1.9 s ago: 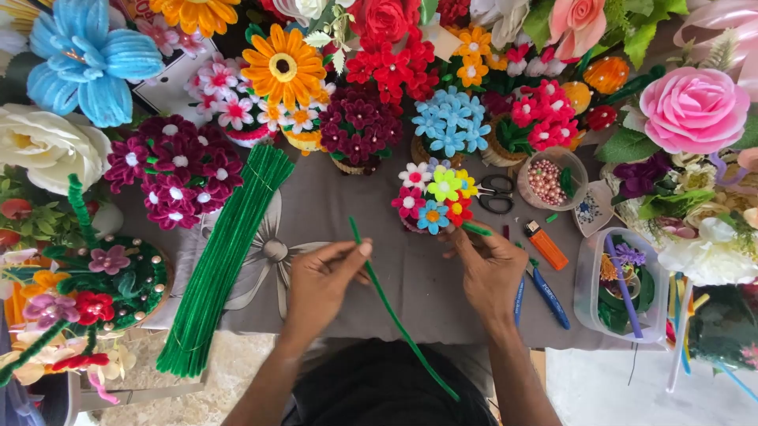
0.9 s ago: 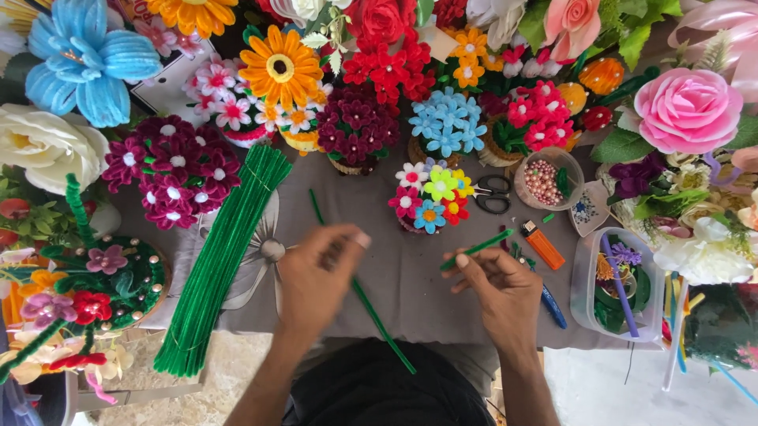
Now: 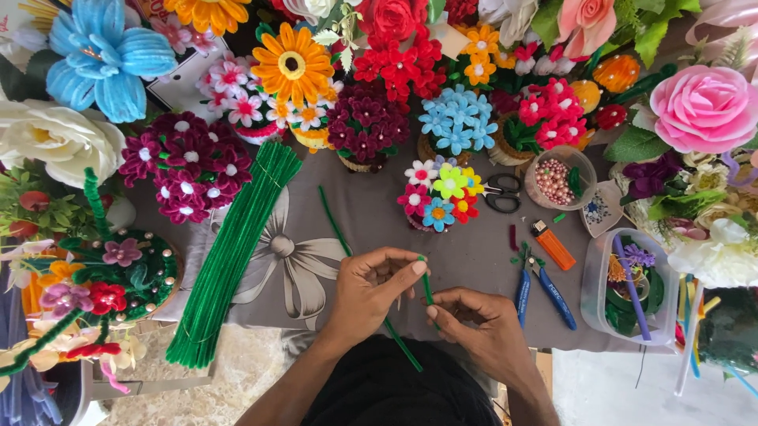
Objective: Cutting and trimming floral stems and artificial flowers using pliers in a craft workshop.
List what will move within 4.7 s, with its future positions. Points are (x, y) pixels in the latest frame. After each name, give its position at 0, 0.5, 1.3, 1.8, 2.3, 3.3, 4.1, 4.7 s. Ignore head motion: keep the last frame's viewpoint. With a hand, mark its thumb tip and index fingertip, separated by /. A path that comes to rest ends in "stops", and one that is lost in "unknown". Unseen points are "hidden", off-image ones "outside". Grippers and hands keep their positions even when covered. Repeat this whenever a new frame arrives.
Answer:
short green pipe cleaner: (426, 288) (440, 272) (449, 267) (453, 257) (459, 261) (476, 248) (469, 231) (482, 264)
left hand: (423, 267)/(426, 268) (410, 258)/(415, 260) (433, 267)/(436, 265) (439, 268)/(436, 263) (453, 276)/(456, 276) (454, 232)/(452, 244) (442, 248)/(447, 237) (460, 275)/(465, 288)
right hand: (431, 310)/(423, 309) (461, 291)/(457, 282) (469, 277)/(467, 270) (462, 256)/(460, 258) (459, 257)/(457, 252) (468, 246)/(476, 237) (464, 229)/(467, 220) (474, 270)/(469, 271)

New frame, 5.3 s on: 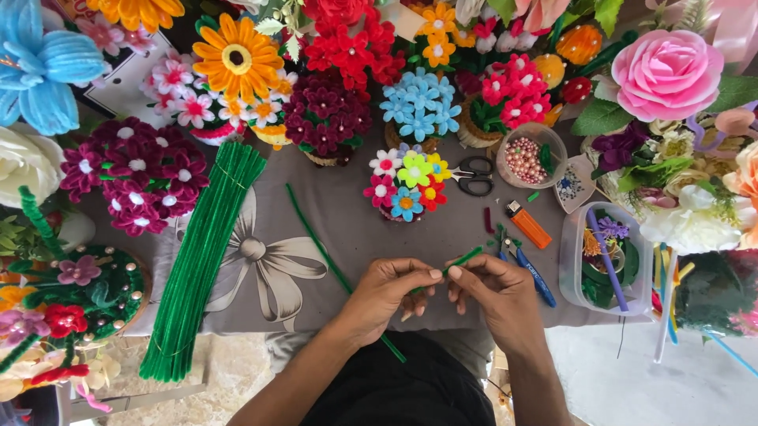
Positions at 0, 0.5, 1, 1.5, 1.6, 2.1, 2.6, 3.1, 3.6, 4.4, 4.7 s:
short green pipe cleaner: (448, 269) (451, 280) (446, 258) (452, 260) (453, 258) (458, 248) (455, 247) stops
blue-handled cutting pliers: (526, 267) (526, 267) (526, 267) (522, 254) (524, 256) (511, 275) (504, 270) (498, 269) (494, 269) stops
left hand: (440, 272)/(439, 287) (450, 274)/(449, 286) (443, 254)/(447, 264) (450, 257)/(453, 267) (451, 254)/(455, 264) (457, 248)/(456, 257) (456, 245)/(455, 253) (452, 247)/(454, 253) stops
right hand: (452, 270)/(443, 274) (457, 278)/(453, 286) (494, 283)/(519, 255) (493, 289)/(535, 259) (497, 287)/(535, 263) (505, 302)/(489, 275) (505, 292)/(485, 268) (501, 288)/(483, 271) (499, 285)/(484, 280) (489, 284)/(483, 286) (488, 284)/(480, 283)

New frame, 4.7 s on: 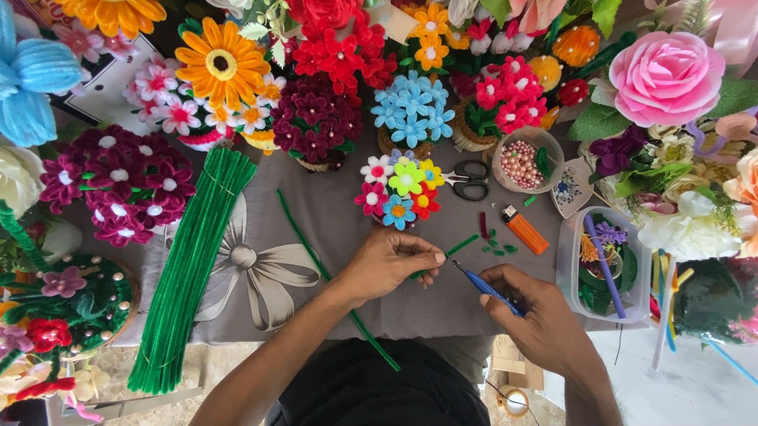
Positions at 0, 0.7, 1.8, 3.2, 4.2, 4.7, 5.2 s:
long green pipe cleaner: (328, 277) (328, 277) (328, 277) (336, 287) (285, 335) (360, 333) (363, 328)
short green pipe cleaner: (445, 256) (445, 255) hidden (380, 282) (354, 299) (408, 275) (421, 263)
blue-handled cutting pliers: (486, 286) (483, 286) (478, 276) (483, 266) stops
left hand: (443, 258)/(447, 260) (442, 257)/(445, 262) (423, 259)/(425, 266) (291, 221)/(275, 230) (313, 295)/(327, 271) (393, 293)/(399, 288) (407, 282)/(411, 283)
right hand: (482, 295)/(475, 293) (478, 292)/(473, 296) (468, 294)/(485, 261) (378, 300)/(379, 295) (351, 308)/(346, 309) (404, 286)/(401, 286) (416, 277)/(412, 276)

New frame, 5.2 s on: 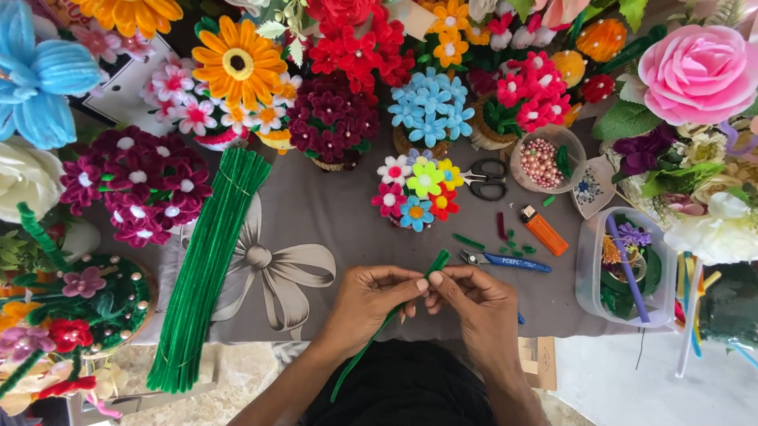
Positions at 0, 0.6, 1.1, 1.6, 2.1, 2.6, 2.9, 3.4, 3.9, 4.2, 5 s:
long green pipe cleaner: (379, 329) (385, 326) (385, 324) (391, 314) (394, 313) (391, 316) (387, 312) (388, 304) (397, 294) (396, 296) (387, 315)
short green pipe cleaner: (439, 264) (446, 263) (447, 263) (453, 252) (454, 252) (463, 232) (446, 234) stops
blue-handled cutting pliers: (495, 264) (495, 264) (495, 264) (495, 264) (495, 264) (495, 264) (490, 270) (500, 276) (485, 290) stops
left hand: (425, 284)/(429, 284) (432, 280)/(434, 285) (432, 278)/(432, 285) (432, 272)/(438, 278) (434, 270)/(438, 281) (431, 270)/(432, 279) (426, 271)/(426, 279) (432, 264)/(431, 271) (441, 258)/(442, 265) stops
right hand: (434, 278)/(430, 277) (438, 274)/(430, 278) (438, 271)/(431, 277) (449, 256)/(443, 264) (450, 255)/(444, 263) (462, 244)/(454, 246) (481, 290)/(513, 250) (496, 300)/(519, 259) (488, 303)/(479, 278) (484, 299)/(479, 281) (472, 287)/(490, 303)

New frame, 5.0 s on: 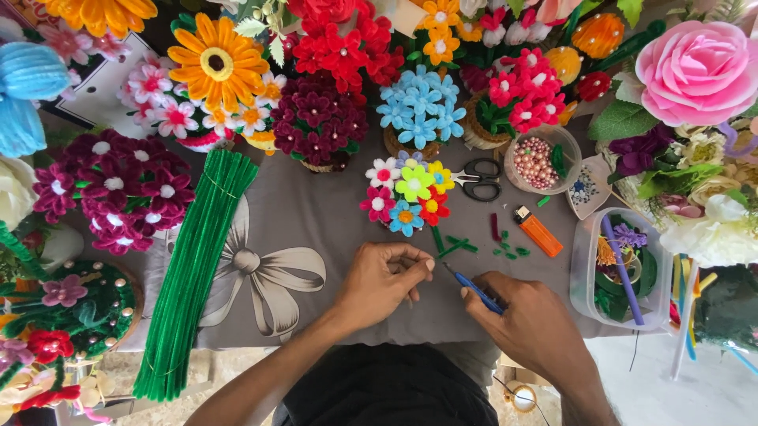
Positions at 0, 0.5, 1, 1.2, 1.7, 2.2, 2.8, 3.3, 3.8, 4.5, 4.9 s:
long green pipe cleaner: (377, 322) (371, 335) (381, 332) (404, 311) (345, 358) (410, 335) (425, 330) (420, 329) stops
blue-handled cutting pliers: (476, 291) (486, 288) (483, 280) (496, 275) (454, 266) (517, 267) (516, 266) (514, 272) (514, 272) (512, 271) (516, 265)
small green pipe cleaner piece: (451, 248) (451, 248) (451, 248) (451, 248) (467, 256) (484, 264) (475, 259) stops
left hand: (432, 262)/(432, 272) (440, 279)/(437, 266) (448, 295)/(451, 297) (443, 290)/(442, 302) (399, 293)/(408, 302) (445, 285)/(456, 276) (467, 281)/(476, 275) stops
right hand: (464, 293)/(482, 309) (461, 300)/(455, 291) (457, 285)/(456, 290) (479, 272)/(475, 258) (459, 269)/(453, 245) (482, 267)/(485, 266) (483, 263)/(477, 264) (474, 266)/(475, 263) (476, 267)/(474, 262) (473, 267)/(471, 269) (477, 260)/(476, 262)

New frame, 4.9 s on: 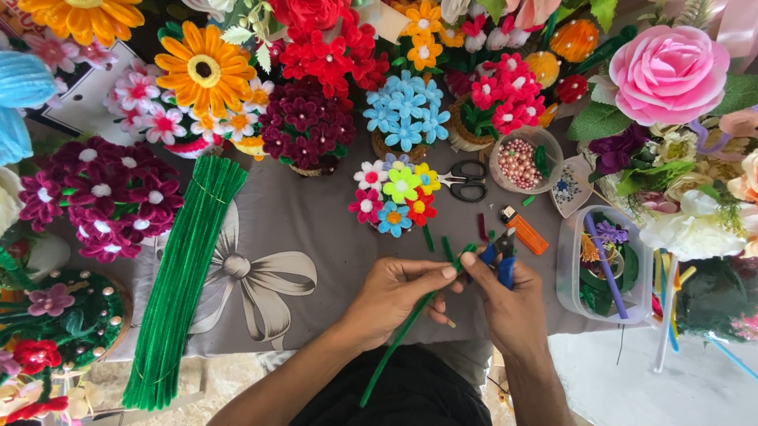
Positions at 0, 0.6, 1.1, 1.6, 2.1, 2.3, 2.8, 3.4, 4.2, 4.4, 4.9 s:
long green pipe cleaner: (409, 324) (409, 314) (399, 313) (390, 303) (397, 297) (396, 297) (396, 300) (398, 299) (381, 320) (376, 322) (380, 330)
blue-handled cutting pliers: (501, 259) (505, 255) (499, 251) (480, 301) (476, 296) (476, 296) (477, 295) (475, 290) (480, 281) (472, 288) (470, 294)
small green pipe cleaner piece: (465, 254) (465, 254) (459, 254) (435, 231) stops
left hand: (454, 273)/(467, 268) (446, 277)/(446, 282) (435, 274)/(433, 280) (426, 274)/(424, 279) (435, 272)/(434, 277) (435, 272)/(434, 278) (436, 267)/(434, 274) (439, 265)/(438, 272) (428, 260)/(433, 261) (422, 261)/(430, 261) (427, 271)/(440, 260)
right hand: (466, 258)/(464, 259) (472, 251)/(472, 260) (466, 246)/(464, 265) (458, 307)/(464, 285) (454, 303)/(460, 282) (456, 302)/(460, 289) (454, 297)/(467, 305) (463, 291)/(485, 313) (461, 282)/(467, 311) (459, 284)/(467, 309) (448, 307)/(445, 240)

